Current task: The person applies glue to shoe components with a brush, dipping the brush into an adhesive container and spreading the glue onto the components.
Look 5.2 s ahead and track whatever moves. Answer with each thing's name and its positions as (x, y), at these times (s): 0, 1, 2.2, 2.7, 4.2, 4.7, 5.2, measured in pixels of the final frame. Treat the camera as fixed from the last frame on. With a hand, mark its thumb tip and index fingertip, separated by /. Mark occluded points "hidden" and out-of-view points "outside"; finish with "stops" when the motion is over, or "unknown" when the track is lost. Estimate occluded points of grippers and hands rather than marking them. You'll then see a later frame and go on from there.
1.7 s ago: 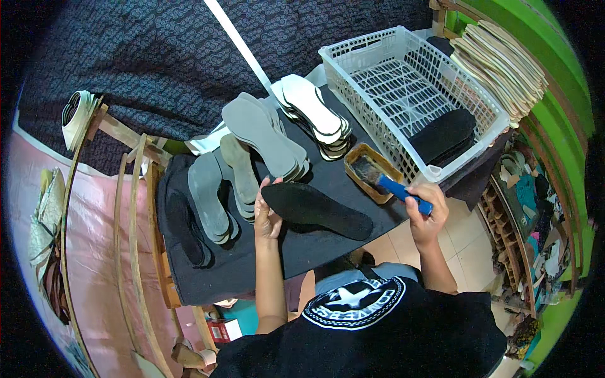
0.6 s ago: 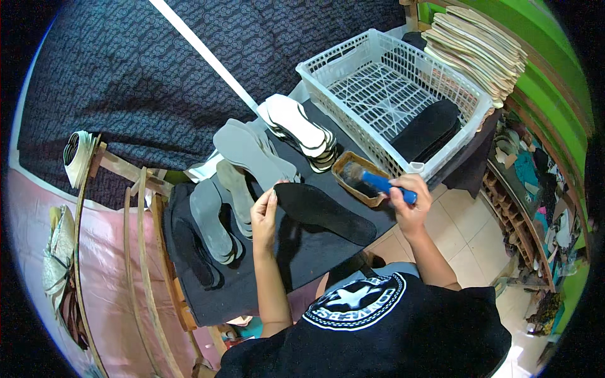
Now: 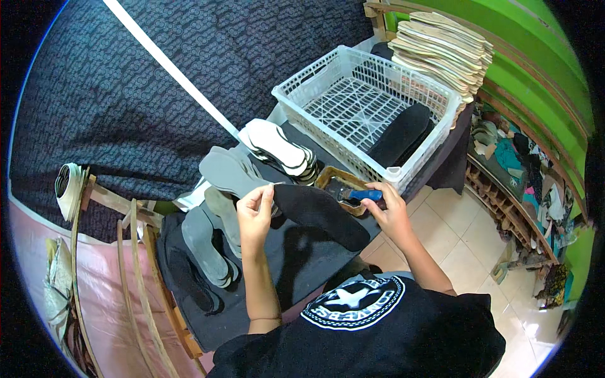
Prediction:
black insole: (321, 214) (394, 89) (397, 131) stops
black insole: (189, 280) (189, 280) (189, 280) (189, 280) (189, 280) (190, 278) (173, 285)
left hand: (268, 189)/(275, 189) (398, 16)/(400, 26) (409, 77)/(406, 77) (264, 159)/(265, 151) (154, 259)/(163, 254) (161, 250)/(166, 255) (150, 256)/(154, 255)
right hand: (364, 201)/(370, 188) (453, 189)/(439, 176) (459, 168)/(442, 154) (306, 218)/(301, 198) (236, 310)/(231, 301) (234, 308)/(230, 301) (240, 295)/(239, 290)

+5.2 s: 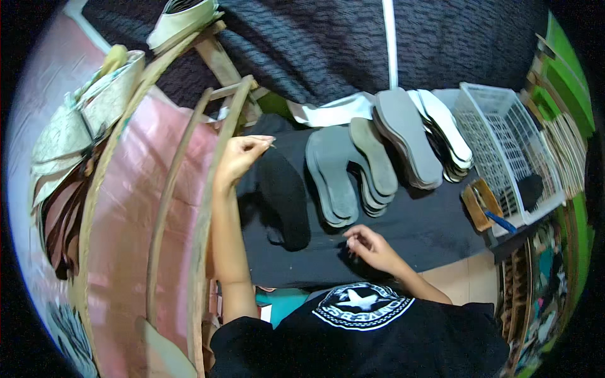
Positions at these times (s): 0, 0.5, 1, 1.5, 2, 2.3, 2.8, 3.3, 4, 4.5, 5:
blue-handled glue brush: (492, 216) (492, 216) (492, 216) (492, 216) (488, 204) (490, 214) (490, 216) (494, 216) (505, 215) (447, 238) (440, 241)
black insole: (285, 196) (404, 209) (466, 203) (431, 215) (436, 239) (438, 238) (438, 238) (438, 238) (438, 238) (434, 231) (435, 231)
left hand: (268, 145)/(271, 147) (414, 142)/(413, 150) (454, 148)/(455, 150) (382, 194)/(384, 201) (386, 227)/(387, 229) (399, 251)/(388, 227) (394, 272)/(386, 233) (385, 259)/(389, 232) (390, 219)/(387, 212) stops
right hand: (351, 245)/(348, 239) (437, 232)/(429, 231) (484, 250)/(479, 247) (492, 239)/(508, 232) (492, 219)/(499, 213) (497, 222)/(503, 219) (499, 224)/(504, 222) (504, 226)/(509, 225) (513, 233)/(518, 230) (460, 244)/(464, 236) (449, 247)/(457, 238)

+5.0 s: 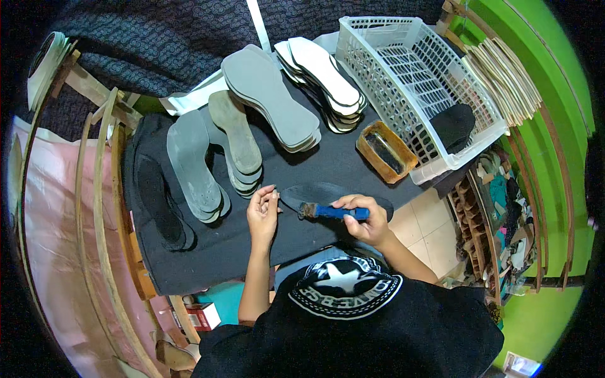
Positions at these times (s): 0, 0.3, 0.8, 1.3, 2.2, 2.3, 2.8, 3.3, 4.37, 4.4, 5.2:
blue-handled glue brush: (331, 213) (345, 216) (367, 209) (375, 198) (341, 197) (332, 198) (339, 193) (368, 185) (379, 190) (373, 187) (341, 198)
right hand: (346, 217)/(353, 205) (355, 216)/(360, 206) (375, 198)/(382, 193) (391, 184)/(398, 180) (352, 185)/(366, 181) (339, 189)/(354, 184) (334, 182)/(348, 172) (354, 175)/(369, 161) (379, 175)/(391, 171) (370, 171)/(382, 166) (338, 188)/(350, 179)

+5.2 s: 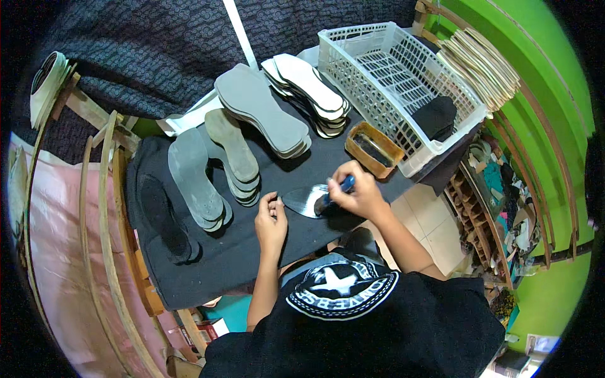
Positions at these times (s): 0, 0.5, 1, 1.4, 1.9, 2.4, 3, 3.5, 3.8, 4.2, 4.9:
blue-handled glue brush: (334, 195) (372, 202) (390, 209) (358, 201) (378, 204) (390, 203) (395, 200) (409, 203) (388, 184) (396, 186) (392, 212)
black insole: (329, 204) (334, 202) (333, 202) (329, 197) (329, 195) (334, 193) stops
left hand: (280, 202)/(276, 197) (280, 196)/(285, 198) (276, 193)/(283, 197) (279, 189)/(284, 193) (280, 185)/(286, 185) (281, 180)/(286, 179) (283, 179)/(288, 176) (283, 182)/(288, 175) (284, 183)/(290, 175) (280, 184)/(288, 171) (283, 186)/(288, 171)
right hand: (331, 186)/(341, 176) (369, 194)/(380, 188) (387, 205)/(399, 197) (355, 206)/(369, 191) (371, 212)/(388, 196) (390, 204)/(405, 196) (394, 200)/(409, 195) (406, 198)/(420, 195) (387, 180)/(401, 175) (398, 182)/(412, 178) (401, 207)/(411, 205)

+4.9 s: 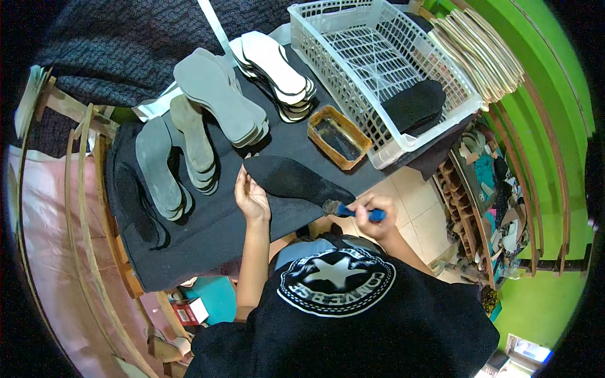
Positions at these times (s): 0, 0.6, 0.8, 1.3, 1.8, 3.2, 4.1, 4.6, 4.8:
blue-handled glue brush: (350, 212) (361, 215) (350, 211) (346, 210) (355, 205) (354, 153) stops
black insole: (299, 181) (301, 183) (292, 182) (279, 179) (277, 179) (325, 107) (447, 84) (427, 99) (418, 104)
left hand: (240, 175)/(248, 157) (244, 169)/(250, 158) (233, 170)/(239, 160) (221, 163)/(226, 155) (221, 163)/(225, 154) (303, 34)/(319, 35) (448, 40)/(449, 48) (441, 68)/(436, 72) (435, 61)/(429, 62)
right hand: (362, 205)/(373, 206) (366, 207)/(376, 210) (354, 205)/(367, 205) (348, 208)/(360, 206) (365, 197)/(376, 198) (391, 170)/(394, 153) (444, 166)/(443, 155) (450, 153)/(450, 143) (454, 152)/(454, 141)

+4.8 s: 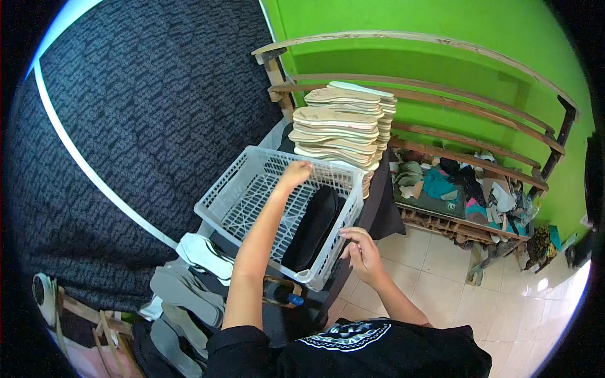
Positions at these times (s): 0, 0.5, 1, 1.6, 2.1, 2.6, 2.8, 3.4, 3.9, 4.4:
black insole: outside outside outside outside outside outside (164, 377) outside outside outside
left hand: (312, 168)/(311, 170) (243, 245)/(240, 234) (191, 371)/(186, 363) (150, 365)/(147, 359) (152, 359)/(147, 350) (140, 352)/(141, 352) (137, 350)/(138, 352) (133, 353)/(135, 359) (125, 354)/(128, 358) (108, 358)/(114, 360)
right hand: (351, 245)/(345, 237) (308, 293)/(301, 285) (250, 375)/(239, 371) outside outside outside outside outside outside (241, 369)/(238, 367)

